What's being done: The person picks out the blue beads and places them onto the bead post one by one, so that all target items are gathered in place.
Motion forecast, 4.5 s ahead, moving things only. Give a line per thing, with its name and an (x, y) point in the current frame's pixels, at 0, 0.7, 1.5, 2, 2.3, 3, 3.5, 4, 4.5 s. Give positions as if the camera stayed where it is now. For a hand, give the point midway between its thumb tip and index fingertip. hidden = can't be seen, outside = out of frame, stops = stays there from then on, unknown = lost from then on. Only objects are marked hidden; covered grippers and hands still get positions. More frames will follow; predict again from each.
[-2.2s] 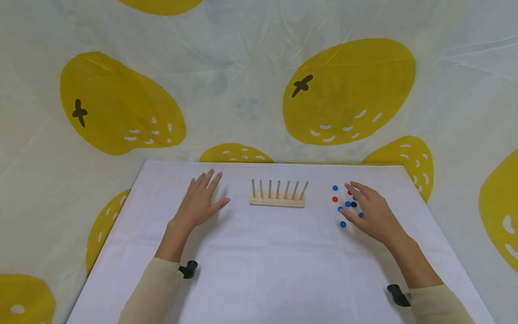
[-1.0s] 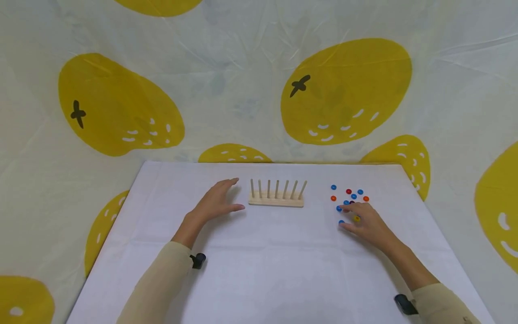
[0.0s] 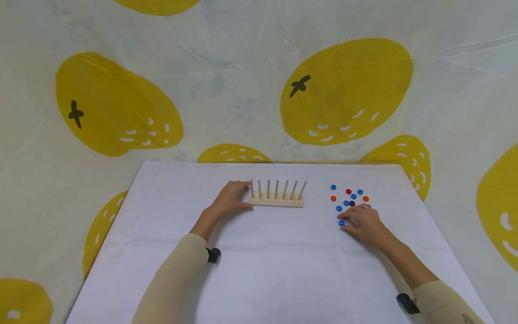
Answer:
blue bead: (342, 222) (342, 223) (339, 217) (325, 203) (316, 193) (288, 180) (266, 175) (253, 177) (251, 180)
right hand: (346, 225) (347, 225) (343, 221) (330, 206) (320, 196) (292, 182) (271, 178) (257, 179) (255, 182)

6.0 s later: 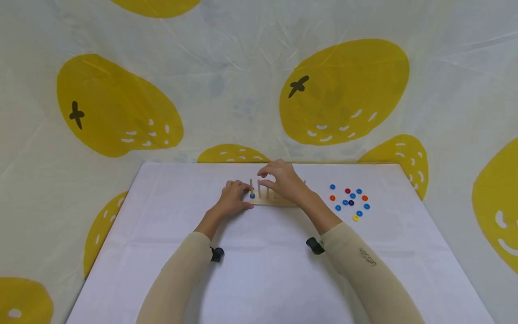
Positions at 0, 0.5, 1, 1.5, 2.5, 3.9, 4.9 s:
blue bead: (338, 208) (338, 208) (338, 208) (338, 208) (338, 208) (324, 189) (284, 170)
right hand: (264, 180) (288, 175) (322, 183) (342, 198) (343, 211) (328, 192) (287, 172)

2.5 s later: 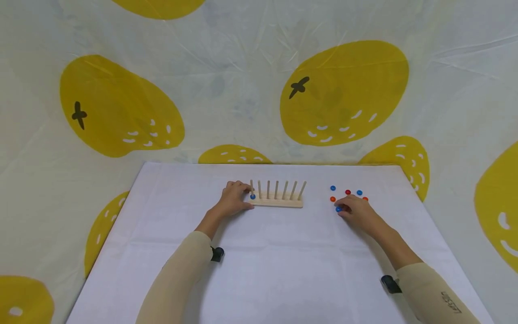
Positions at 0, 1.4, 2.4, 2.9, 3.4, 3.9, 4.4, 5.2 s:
blue bead: (338, 209) (324, 189) (284, 171) (262, 174) (253, 178) (251, 180) (251, 181) (253, 195)
right hand: (343, 212) (329, 193) (288, 173) (266, 177) (257, 180) stops

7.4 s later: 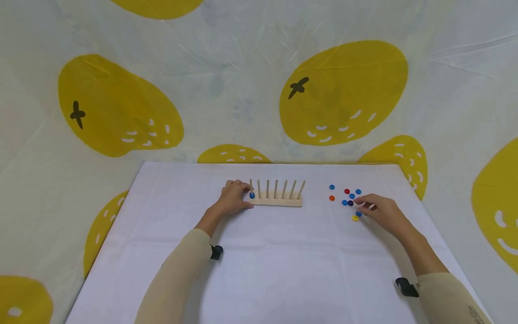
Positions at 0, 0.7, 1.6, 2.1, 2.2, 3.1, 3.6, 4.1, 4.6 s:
blue bead: (359, 213) (358, 213) (359, 213) (356, 205) (354, 202) (312, 173) (282, 169) (260, 174) (250, 179)
right hand: (363, 208) (362, 215) (364, 216) (362, 207) (360, 205) (317, 175) (287, 172) (265, 176) (254, 180)

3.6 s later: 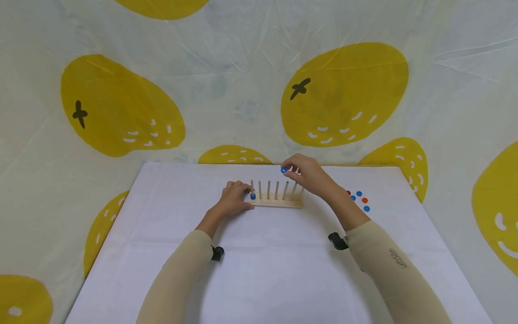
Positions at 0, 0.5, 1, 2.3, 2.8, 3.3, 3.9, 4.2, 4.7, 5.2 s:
blue bead: (283, 170) (261, 174) (251, 179) (251, 182) (253, 194) stops
right hand: (288, 172) (266, 176) (255, 181) (257, 183) (261, 181) (284, 178) (327, 186) (348, 191) (370, 203) (373, 210)

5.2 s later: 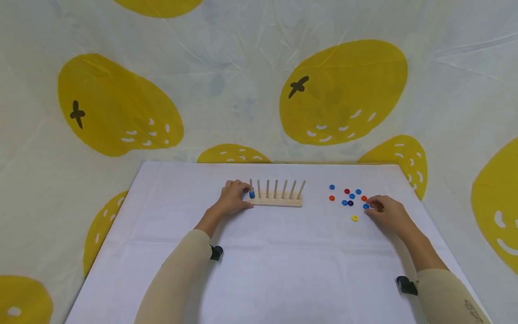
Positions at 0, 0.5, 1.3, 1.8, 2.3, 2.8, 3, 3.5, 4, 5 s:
blue bead: (366, 206) (366, 206) (353, 195) (320, 181) (287, 171) (262, 174) (255, 175) (250, 178) (250, 179) (252, 191)
right hand: (372, 209) (371, 209) (359, 198) (326, 183) (291, 174) (266, 177) (260, 178) (254, 180) (254, 181) (265, 177)

